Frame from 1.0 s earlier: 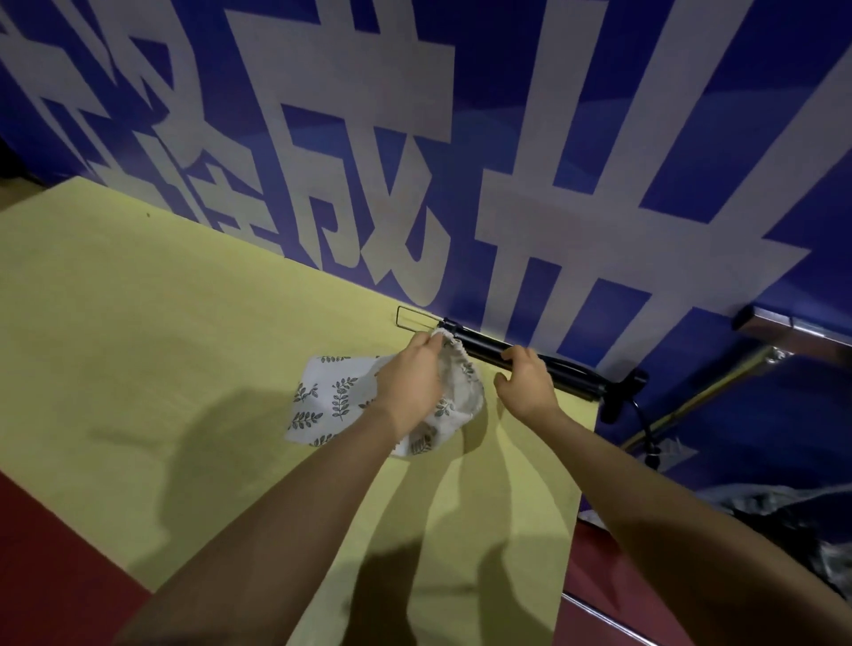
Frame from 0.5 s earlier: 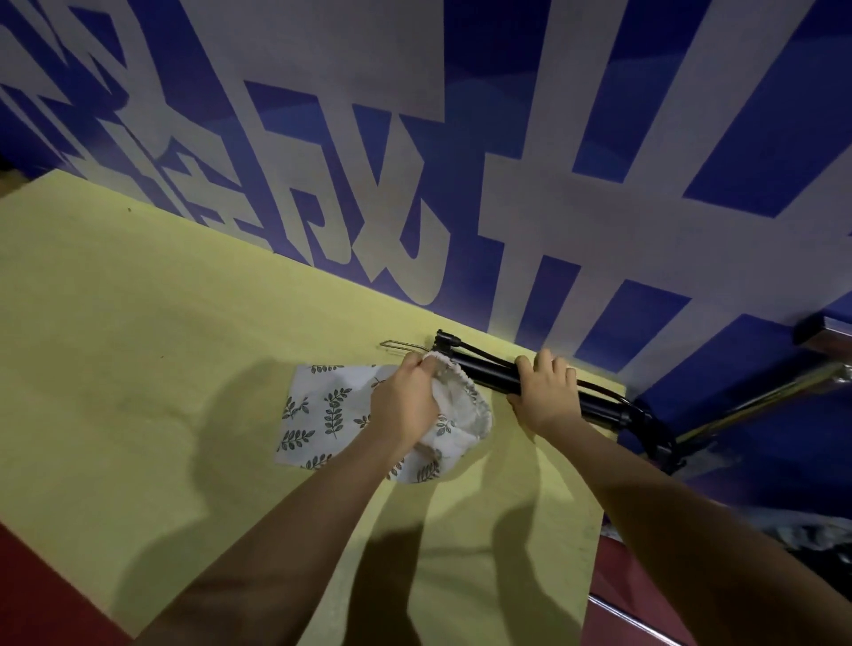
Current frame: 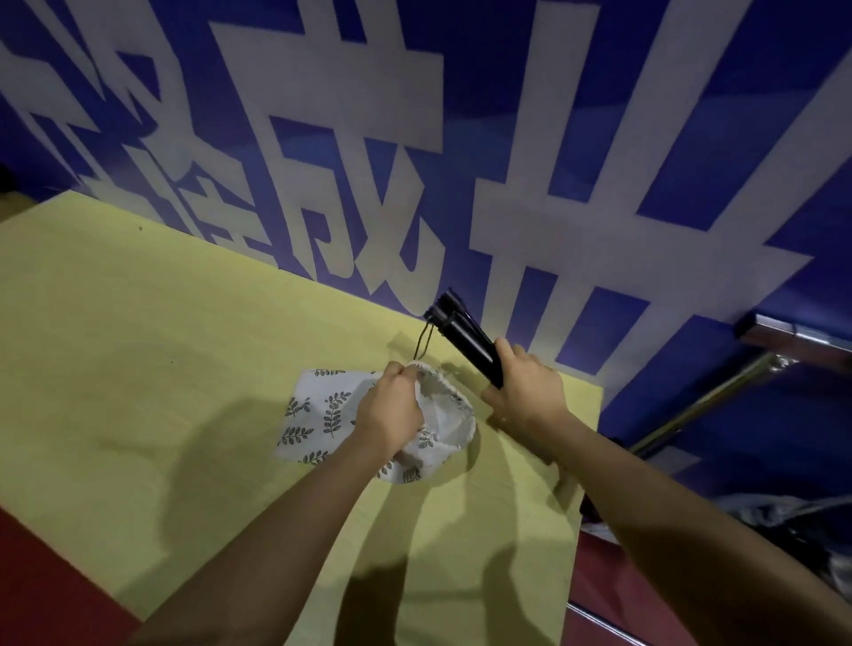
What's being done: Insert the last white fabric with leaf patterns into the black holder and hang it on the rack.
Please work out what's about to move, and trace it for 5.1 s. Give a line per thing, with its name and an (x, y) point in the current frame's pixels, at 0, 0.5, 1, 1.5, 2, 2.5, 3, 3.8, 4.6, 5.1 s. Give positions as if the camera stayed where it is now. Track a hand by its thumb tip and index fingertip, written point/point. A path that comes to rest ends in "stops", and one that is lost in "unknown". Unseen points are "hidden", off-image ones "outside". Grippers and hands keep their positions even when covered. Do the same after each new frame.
black hand air pump: (513, 388) (546, 424) (564, 472) (551, 418) (504, 301) (446, 275) (447, 272) (447, 376) (399, 433) (424, 426)
white leaf-patterned drawstring bag: (362, 418) (360, 446) (359, 495) (364, 509) (370, 539) (389, 564) (425, 546) (418, 571) (426, 556) (438, 545)
left hand: (400, 397)/(414, 360) (395, 409)/(404, 345) (376, 437)/(394, 360) (449, 456)/(434, 419) (433, 408)/(408, 395) (423, 407)/(398, 391) (432, 416)/(411, 366) (441, 443)/(437, 388) (430, 421)/(363, 343) (443, 417)/(463, 367)
right hand: (484, 385)/(495, 352) (501, 414)/(517, 373) (506, 460)/(490, 432) (492, 444)/(477, 429) (451, 422)/(457, 372) (448, 393)/(437, 400) (445, 393)/(448, 405) (426, 412)/(441, 380) (485, 419)/(471, 413) (529, 366)/(515, 361)

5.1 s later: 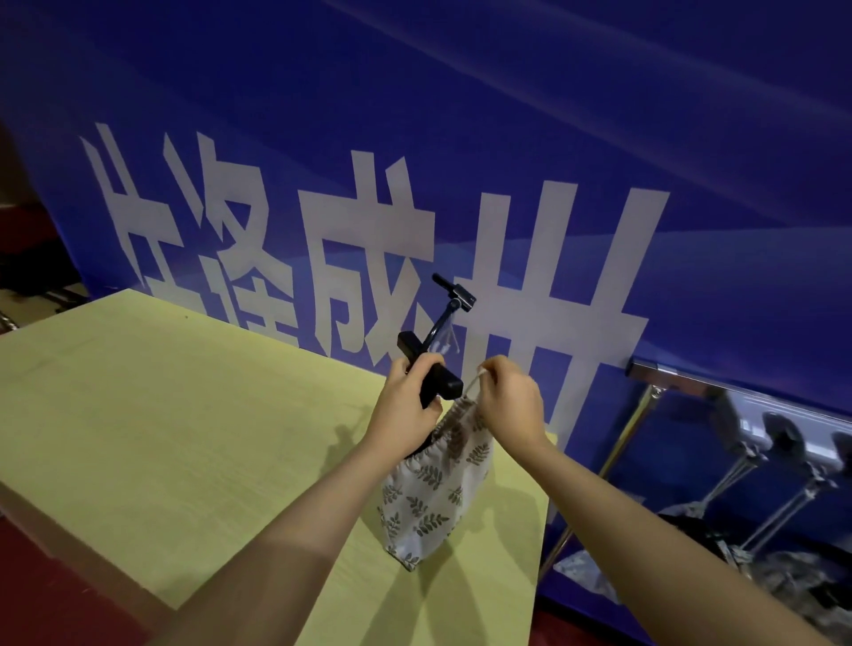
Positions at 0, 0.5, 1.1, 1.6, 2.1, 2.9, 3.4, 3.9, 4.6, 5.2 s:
black hand air pump: (426, 393) (447, 390) (449, 386) (456, 375) (492, 396) (640, 481) outside outside outside outside
white leaf-patterned drawstring bag: (433, 490) (445, 472) (436, 467) (460, 446) (484, 491) (611, 546) outside outside outside outside
left hand: (437, 396)/(448, 362) (450, 403)/(463, 366) (454, 385)/(455, 366) (479, 357)/(453, 336) (509, 330)/(486, 339) (635, 418)/(585, 400) outside outside outside outside
right hand: (486, 366)/(478, 367) (500, 310)/(497, 332) (473, 286)/(478, 319) (470, 235)/(481, 277) (516, 222)/(510, 272) (771, 284)/(760, 347) outside outside outside outside

